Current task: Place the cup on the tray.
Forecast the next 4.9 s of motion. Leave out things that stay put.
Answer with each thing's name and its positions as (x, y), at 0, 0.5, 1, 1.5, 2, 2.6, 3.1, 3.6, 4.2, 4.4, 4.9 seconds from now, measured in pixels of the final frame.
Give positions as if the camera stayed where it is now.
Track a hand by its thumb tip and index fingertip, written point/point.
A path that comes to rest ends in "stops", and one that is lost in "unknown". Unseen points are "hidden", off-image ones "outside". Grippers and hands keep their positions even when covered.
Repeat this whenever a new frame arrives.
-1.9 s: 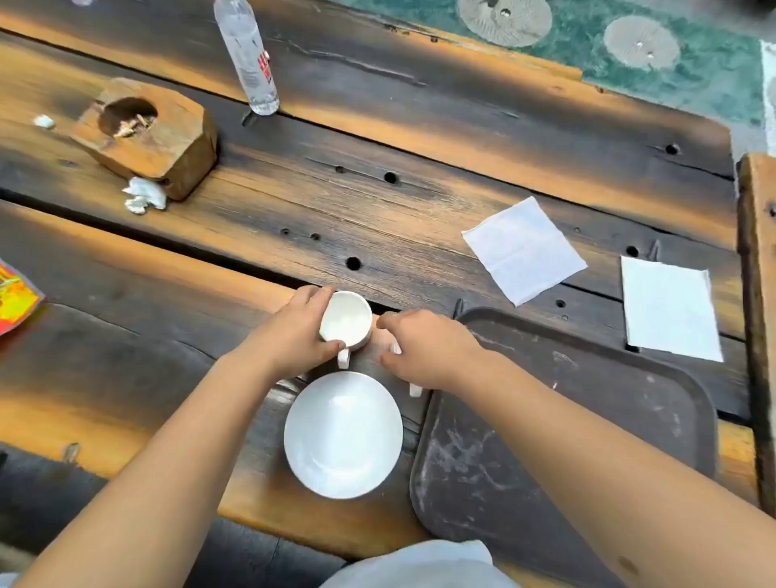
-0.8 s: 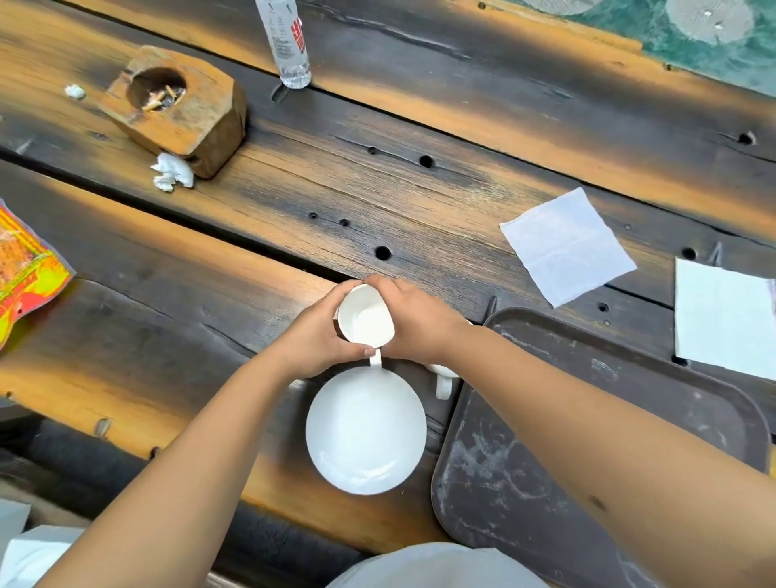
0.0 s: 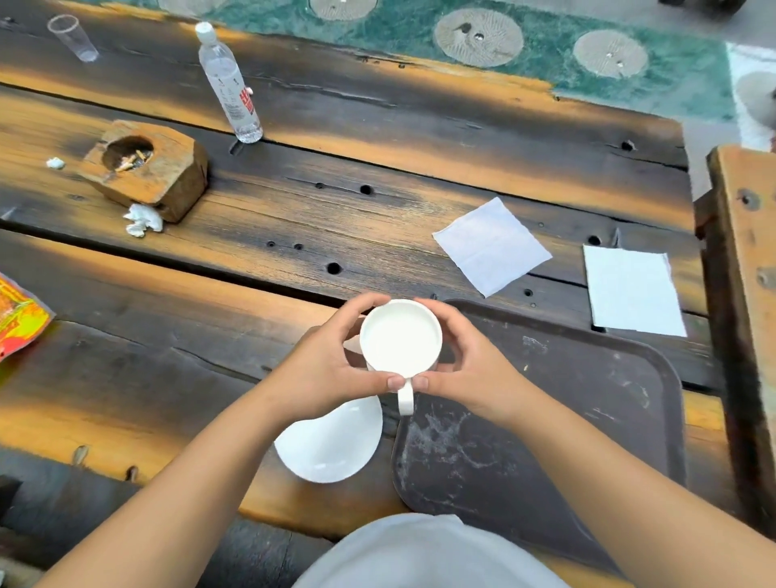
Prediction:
white mug: (401, 341) (484, 383) (610, 428) (701, 439) (679, 399) (636, 388) stops
left hand: (402, 386)/(391, 301) (491, 434)/(481, 341) (623, 479)/(603, 380) (729, 486)/(710, 399) (716, 430)/(690, 364) (646, 414)/(639, 358) (643, 420)/(638, 364) (650, 421)/(634, 347) (601, 454)/(573, 375) (561, 462)/(524, 387) (423, 425)/(411, 378)
right hand: (402, 380)/(407, 304) (487, 426)/(498, 348) (622, 473)/(633, 391) (716, 480)/(717, 408) (686, 428)/(691, 377) (647, 418)/(658, 369) (648, 420)/(651, 371) (652, 427)/(664, 362) (622, 459)/(620, 381) (587, 442)/(584, 386) (462, 412)/(463, 381)

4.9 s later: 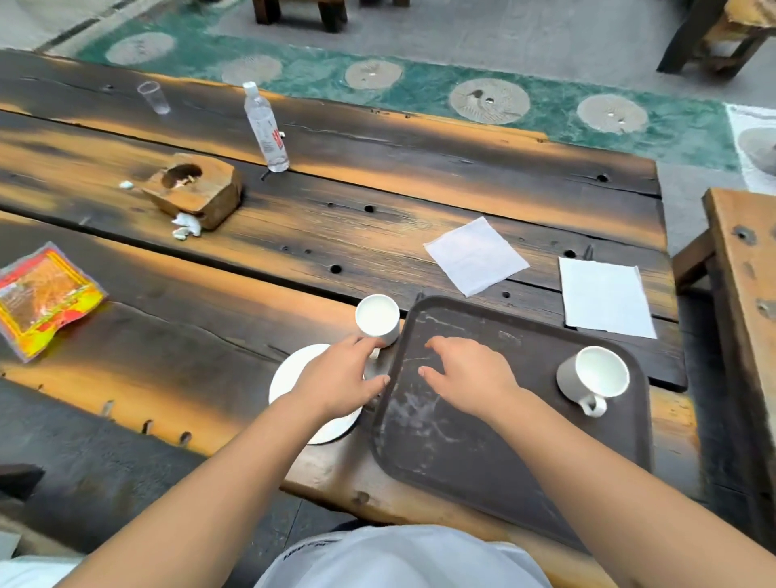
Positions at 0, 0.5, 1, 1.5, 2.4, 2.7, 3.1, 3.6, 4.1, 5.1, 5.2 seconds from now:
white mug: (378, 320) (378, 320) (379, 319) (379, 325) (395, 318) (433, 321) (467, 329) (474, 329) (472, 336) stops
left hand: (387, 372)/(382, 337) (360, 331)/(358, 301) (368, 334)/(372, 290) (367, 346)/(378, 304) (389, 339)/(397, 297) (430, 339)/(435, 292) (463, 345)/(465, 298) (469, 345)/(473, 300) (468, 353)/(472, 304) (376, 368)/(378, 344) (360, 373)/(362, 349)
right hand: (421, 363)/(427, 344) (384, 338)/(397, 323) (379, 331)/(391, 299) (372, 341)/(385, 304) (384, 331)/(406, 292) (425, 336)/(445, 296) (460, 342)/(477, 305) (470, 343)/(487, 307) (471, 353)/(488, 318) (414, 381)/(414, 356) (401, 385)/(401, 362)

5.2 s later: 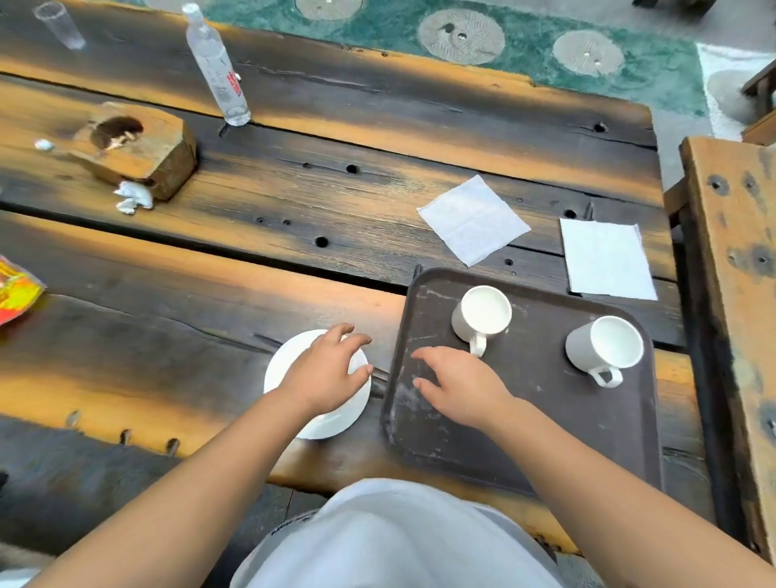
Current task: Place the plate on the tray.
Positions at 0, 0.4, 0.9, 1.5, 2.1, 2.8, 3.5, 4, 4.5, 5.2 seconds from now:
white round plate: (316, 384) (316, 384) (316, 384) (318, 383) (341, 388) (434, 417) (460, 414) (459, 404) stops
left hand: (369, 365)/(367, 337) (309, 393)/(304, 366) (295, 393)/(275, 361) (282, 386)/(278, 372) (290, 392)/(292, 372) (385, 404)/(397, 385) (417, 398)/(428, 383) (419, 387)/(429, 378) (422, 388)/(417, 381) (458, 416)/(440, 359)
right hand: (417, 375)/(412, 348) (370, 393)/(368, 375) (356, 383)/(355, 350) (347, 377)/(355, 356) (387, 376)/(385, 349) (488, 426)/(478, 406) (514, 420)/(508, 399) (511, 411)/(510, 401) (509, 407)/(523, 409) (507, 441)/(513, 383)

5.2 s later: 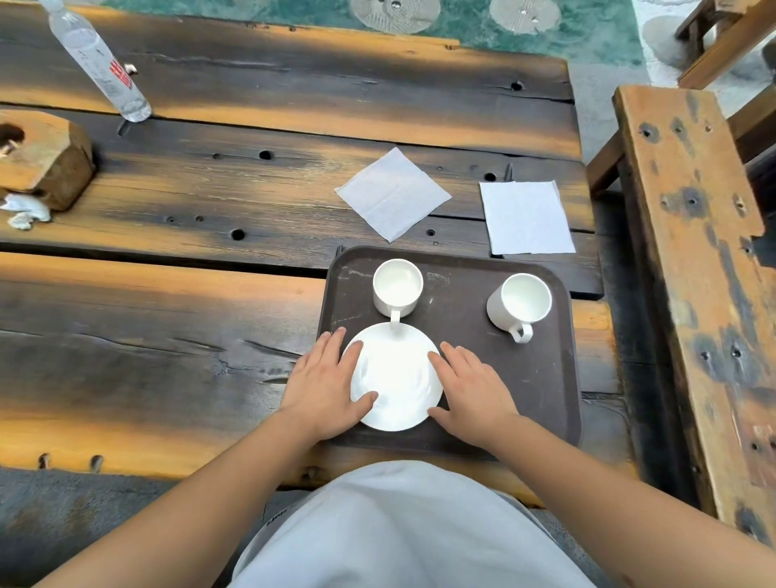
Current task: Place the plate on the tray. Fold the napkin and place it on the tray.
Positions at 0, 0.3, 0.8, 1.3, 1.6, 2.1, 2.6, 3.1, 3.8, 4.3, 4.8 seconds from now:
left hand: (375, 391)/(358, 338) (392, 411)/(368, 335) (421, 381)/(390, 306) (421, 287)/(391, 231) (404, 236)/(376, 192) (385, 215)/(366, 185) (377, 216)/(367, 193) (377, 211)/(366, 190) (376, 214)/(370, 189) (375, 217)/(374, 194) (374, 217)/(376, 196)
right hand: (429, 408)/(433, 351) (417, 424)/(436, 348) (434, 404)/(455, 325) (439, 315)/(458, 244) (421, 252)/(435, 197) (415, 214)/(424, 180) (416, 194)/(420, 183) (413, 205)/(416, 189) (416, 201)/(421, 188) (416, 202)/(419, 185) (418, 188)/(428, 170)

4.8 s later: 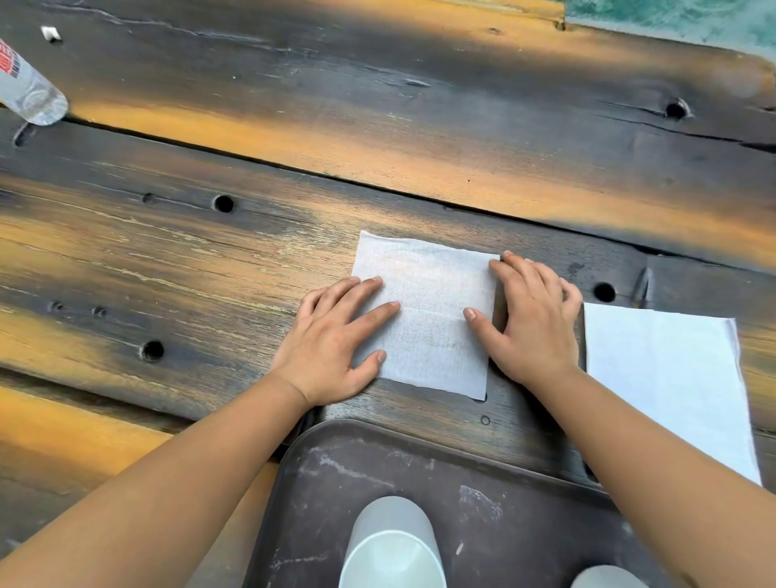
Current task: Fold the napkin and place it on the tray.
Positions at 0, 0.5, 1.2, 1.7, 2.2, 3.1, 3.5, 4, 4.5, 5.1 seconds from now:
thin white paper napkin: (424, 315) (421, 312) (422, 309) (412, 324) (407, 336) (411, 341) (409, 355) (493, 421) outside outside
left hand: (382, 351)/(392, 305) (381, 352)/(388, 319) (381, 354)/(387, 320) (382, 340)/(346, 263) (364, 321)/(338, 260) (370, 319)/(362, 296) (366, 331)/(360, 326) (388, 381)/(390, 373) outside outside
right hand: (469, 307)/(493, 266) (467, 262)/(475, 254) (447, 256)/(454, 255) (452, 312)/(451, 310) (430, 387)/(438, 366) (461, 331)/(463, 325) (458, 338)/(452, 335) (552, 389)/(581, 399) outside outside

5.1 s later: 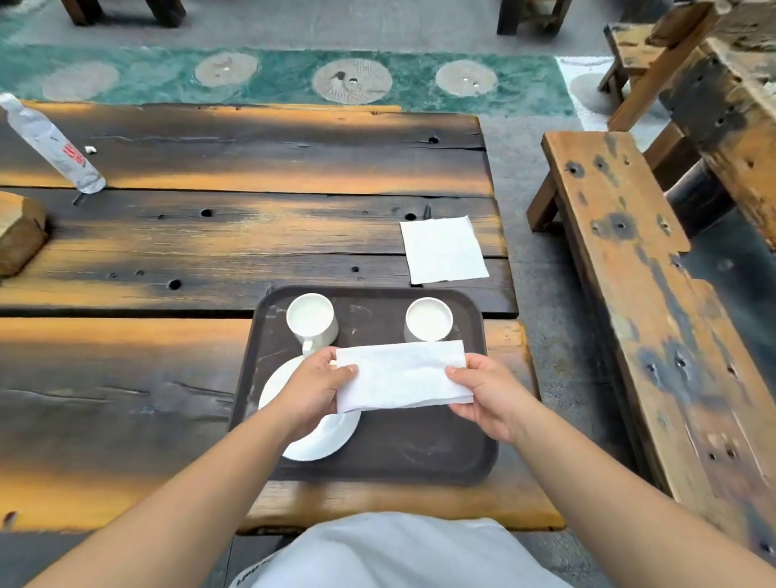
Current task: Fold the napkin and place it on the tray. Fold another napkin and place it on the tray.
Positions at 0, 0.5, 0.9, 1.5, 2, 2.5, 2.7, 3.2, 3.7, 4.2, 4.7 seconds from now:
thin white paper napkin: (403, 375) (426, 413) (424, 409) (424, 407) (422, 408) (426, 410) (426, 410) (426, 410) (426, 410) (426, 410) hidden
left hand: (355, 369)/(358, 364) (381, 415)/(388, 397) (377, 409)/(379, 376) (385, 421)/(381, 386) (393, 449)/(400, 421) (392, 454)/(405, 418) (392, 455)/(405, 417) (426, 390)/(415, 339) (438, 314)/(427, 262) (425, 263)/(423, 233) (417, 260)/(422, 239)
right hand: (444, 371)/(440, 365) (462, 412)/(458, 402) (468, 416)/(463, 402) (466, 433)/(472, 398) (457, 431)/(453, 407) (461, 448)/(449, 414) (460, 450)/(448, 413) (458, 388)/(469, 338) (449, 309)/(467, 267) (444, 270)/(458, 244) (447, 266)/(459, 250)

